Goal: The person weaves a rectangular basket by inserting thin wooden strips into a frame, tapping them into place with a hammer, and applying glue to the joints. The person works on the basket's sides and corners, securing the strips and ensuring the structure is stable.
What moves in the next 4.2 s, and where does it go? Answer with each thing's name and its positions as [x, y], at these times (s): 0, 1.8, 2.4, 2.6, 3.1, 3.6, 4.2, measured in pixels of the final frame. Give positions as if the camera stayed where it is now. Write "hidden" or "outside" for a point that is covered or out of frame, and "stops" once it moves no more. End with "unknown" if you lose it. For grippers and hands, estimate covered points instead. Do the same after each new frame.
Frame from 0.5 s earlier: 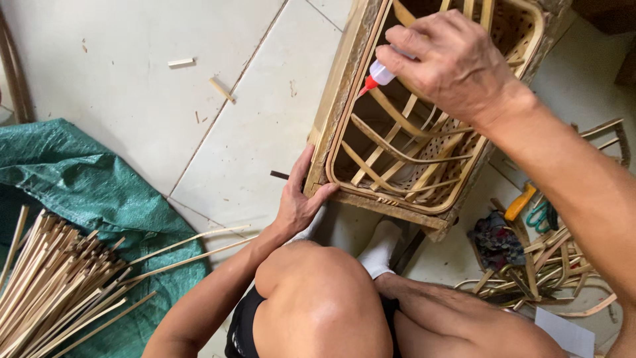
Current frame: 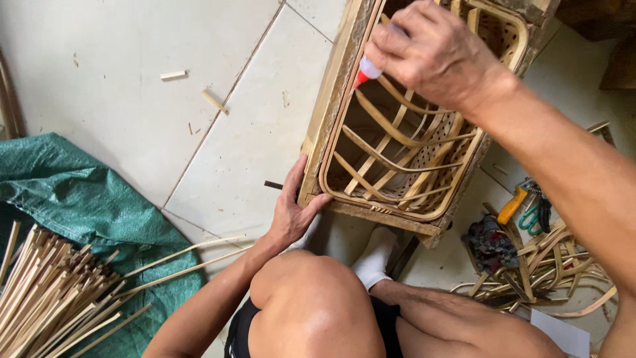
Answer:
small glue bottle with red nozzle: [373, 65] hidden outside outside [533, 12] [569, 23] [526, 120]

